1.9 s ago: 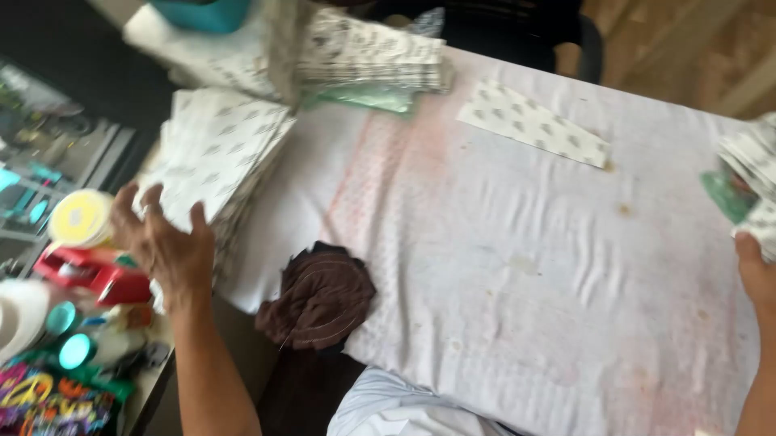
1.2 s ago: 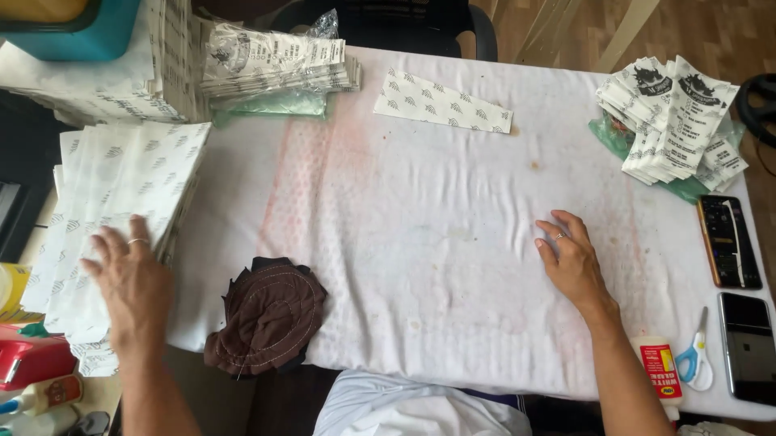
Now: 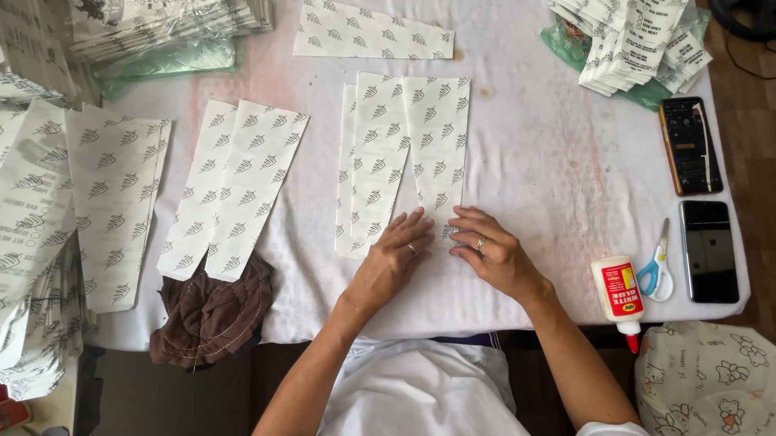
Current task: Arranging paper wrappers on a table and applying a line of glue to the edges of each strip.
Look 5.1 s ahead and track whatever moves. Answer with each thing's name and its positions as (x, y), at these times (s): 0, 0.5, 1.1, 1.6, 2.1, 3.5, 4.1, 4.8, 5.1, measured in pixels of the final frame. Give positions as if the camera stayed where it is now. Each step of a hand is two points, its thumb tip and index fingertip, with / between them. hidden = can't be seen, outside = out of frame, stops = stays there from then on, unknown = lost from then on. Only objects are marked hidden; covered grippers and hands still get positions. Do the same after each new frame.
white leaf-print paper wrapper: (438, 151) (441, 156) (445, 155) (526, 147) (551, 146) (566, 153) (572, 153) stops
white leaf-print paper wrapper: (378, 155) (378, 155) (378, 155) (400, 144) (470, 154) (508, 152) (519, 151) (526, 154) (526, 154)
white leaf-print paper wrapper: (346, 170) (346, 170) (346, 170) (346, 170) (346, 170) (346, 170) (346, 170) (419, 163) (430, 166)
left hand: (429, 250)/(433, 238) (437, 248)/(435, 242) (428, 244)/(436, 234) (388, 234)/(412, 204) (466, 245)/(471, 226) (500, 243)/(511, 219) (513, 239)/(523, 211) (423, 243)/(428, 226) (427, 264)/(430, 249)
right hand: (450, 250)/(450, 238) (451, 246)/(456, 246) (462, 239)/(453, 235) (530, 235)/(523, 221) (495, 247)/(493, 233) (553, 236)/(556, 214) (558, 238)/(561, 214) (444, 262)/(442, 245) (443, 267)/(445, 255)

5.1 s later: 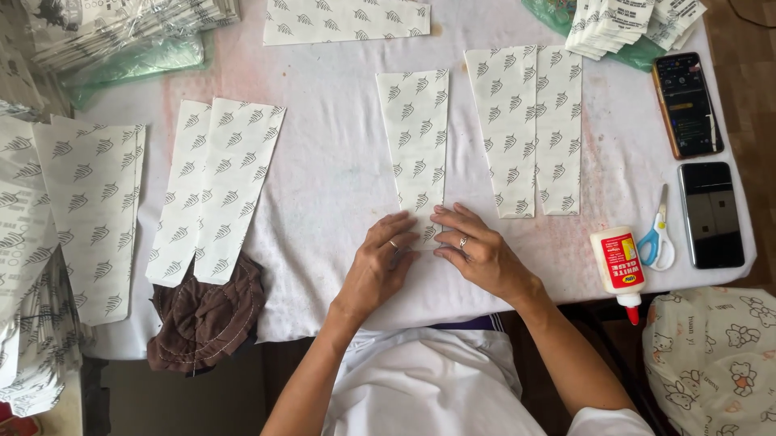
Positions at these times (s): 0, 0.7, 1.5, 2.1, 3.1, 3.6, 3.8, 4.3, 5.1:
white leaf-print paper wrapper: (416, 148) (415, 144) (456, 129) stops
white leaf-print paper wrapper: (236, 188) (236, 188) (236, 188) (236, 188) (410, 136) stops
white leaf-print paper wrapper: (181, 190) (181, 190) (181, 190) (181, 190) (181, 190) (181, 190) (181, 190) (181, 190) (225, 158)
left hand: (417, 249)/(419, 233) (424, 239)/(417, 236) (461, 226)/(472, 204) (307, 225)/(312, 191) (424, 191)/(431, 172) (430, 227)/(430, 212) (430, 234)/(430, 223) (430, 222)/(430, 221) (290, 211)/(247, 190)
right hand: (434, 250)/(435, 239) (433, 239)/(440, 239) (508, 215)/(513, 194) (473, 218)/(470, 202) (465, 220)/(466, 198) (455, 221)/(455, 201) (444, 230)/(442, 217) (443, 223)/(449, 222) (447, 221)/(432, 218)

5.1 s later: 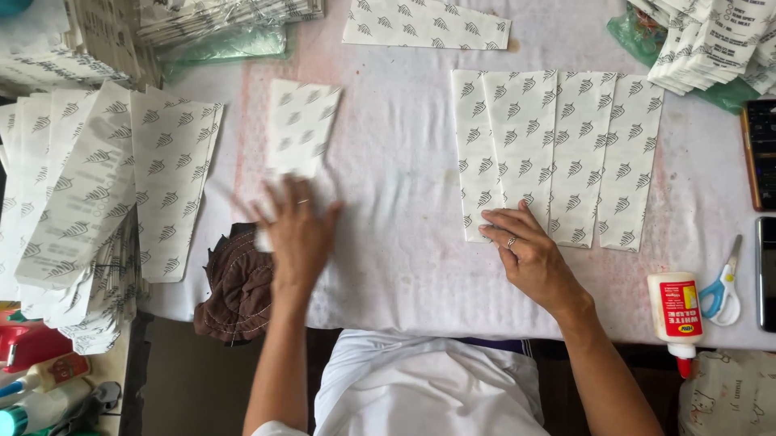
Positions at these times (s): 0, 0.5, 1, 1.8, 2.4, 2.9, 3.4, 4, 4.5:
white leaf-print paper wrapper: (296, 145) (430, 144) (434, 147) stops
white leaf-print paper wrapper: (171, 184) (171, 184) (171, 184) (171, 184) (171, 184) (171, 184) (233, 154) (379, 135) (386, 148)
left hand: (342, 204)/(306, 179) (436, 208)/(443, 179) (439, 232)/(438, 217) (438, 235)/(431, 231) (290, 262)/(274, 239) (271, 262)/(245, 241) (244, 206)/(227, 198) (395, 198)/(389, 174) (389, 221)/(391, 191)
right hand: (497, 239)/(482, 233) (499, 237)/(482, 229) (478, 239)/(467, 228) (448, 237)/(455, 235) (451, 239)/(444, 226) stops

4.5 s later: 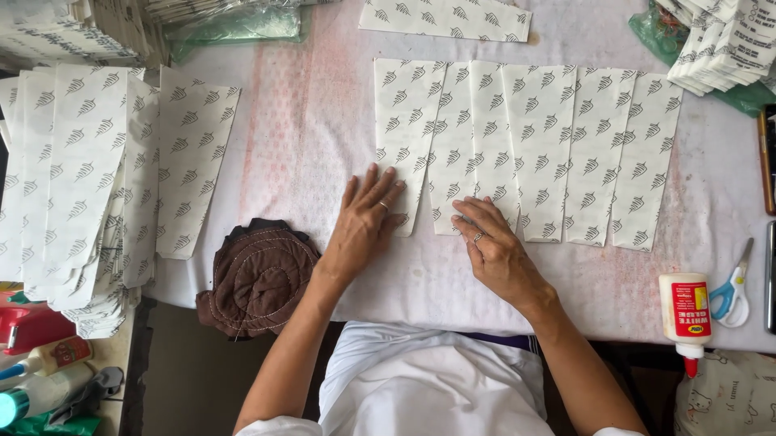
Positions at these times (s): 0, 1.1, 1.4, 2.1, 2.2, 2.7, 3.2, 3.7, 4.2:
white leaf-print paper wrapper: (193, 163) (193, 163) (193, 163) (193, 163) (190, 153) (230, 117) (364, 139) stops
left hand: (402, 214)/(406, 183) (408, 228)/(408, 224) (413, 228)/(409, 221) (289, 207)/(287, 192) (246, 198)/(218, 181) (249, 167)/(248, 150) (361, 183)/(367, 167) (359, 220)/(362, 202) (364, 240)/(362, 231)
right hand: (469, 233)/(453, 219) (422, 232)/(426, 229) (419, 232)/(425, 230) (424, 233)/(426, 229) (425, 232)/(425, 228) (424, 233)/(421, 221) (424, 234)/(413, 215) (398, 233)/(387, 217) (377, 235)/(381, 232)

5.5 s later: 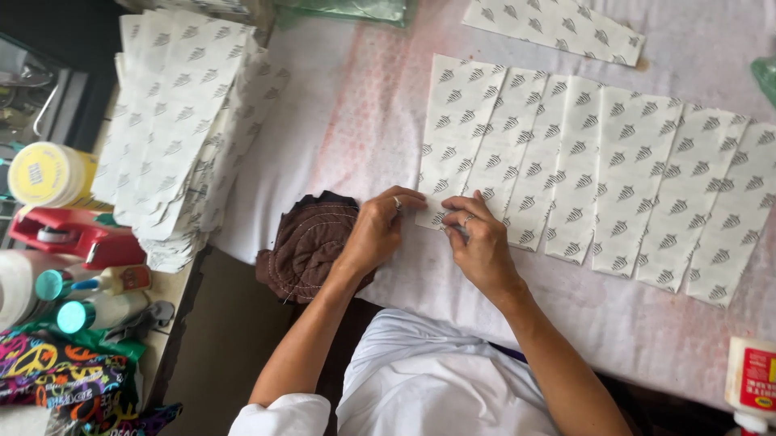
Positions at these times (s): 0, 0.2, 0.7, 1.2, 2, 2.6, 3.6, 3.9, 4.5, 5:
white leaf-print paper wrapper: hidden hidden (214, 93) (354, 78) (412, 128) (410, 125) (414, 122) (414, 122) (418, 127) (418, 127)
white leaf-print paper wrapper: hidden hidden hidden (344, 73) (357, 82) (296, 98) (296, 98) (296, 98) (302, 87) (383, 108)
left hand: (403, 218)/(420, 205) (271, 158)/(241, 138) (203, 156)/(203, 149) (336, 132)/(335, 131) (373, 154)/(358, 144) (375, 186)/(383, 176) (385, 214)/(386, 210) (387, 207)/(385, 203) (308, 156)/(286, 132) (369, 185)/(377, 162)
right hand: (447, 229)/(446, 225) (448, 228)/(445, 225) (448, 227)/(442, 220) (450, 230)/(439, 219) (449, 228)/(438, 218) (448, 227)/(437, 218) (399, 221)/(403, 218) (402, 215)/(406, 213) (406, 218)/(399, 205) (406, 218)/(398, 202)

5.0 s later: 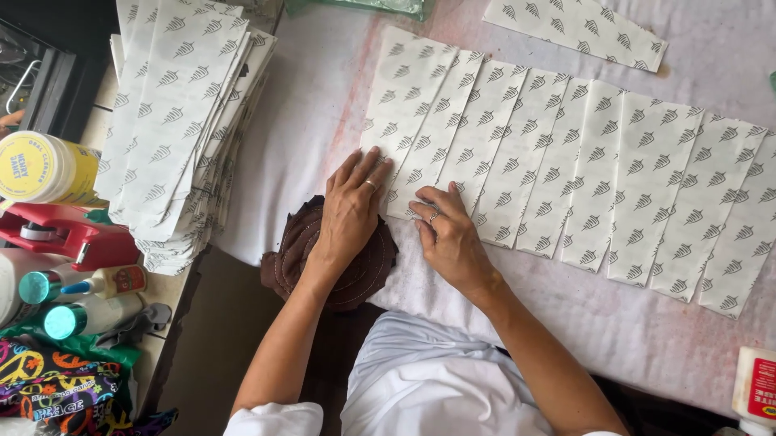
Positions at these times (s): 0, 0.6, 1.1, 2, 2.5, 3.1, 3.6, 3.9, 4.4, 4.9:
white leaf-print paper wrapper: (184, 109) (184, 109) (184, 109) (184, 109) (184, 109) (206, 88) (321, 91) (354, 99) (347, 99) (347, 98)
white leaf-print paper wrapper: hidden hidden hidden hidden hidden hidden (226, 89) (249, 74) stops
left hand: (380, 186)/(389, 163) (348, 218)/(351, 187) (349, 214)/(359, 196) (353, 197)/(356, 195) (345, 199)/(354, 191) (191, 162)/(169, 132) (302, 149)/(300, 139) (326, 164)/(342, 141) (324, 177)/(323, 167) (319, 194)/(315, 190)
right hand: (418, 221)/(410, 204) (368, 213)/(367, 198) (366, 212)/(370, 206) (374, 200)/(376, 205) (375, 205)/(375, 199) (375, 204)/(371, 194) (376, 206)/(371, 195) (375, 204)/(366, 193) (346, 194)/(339, 185) (332, 198)/(335, 194)

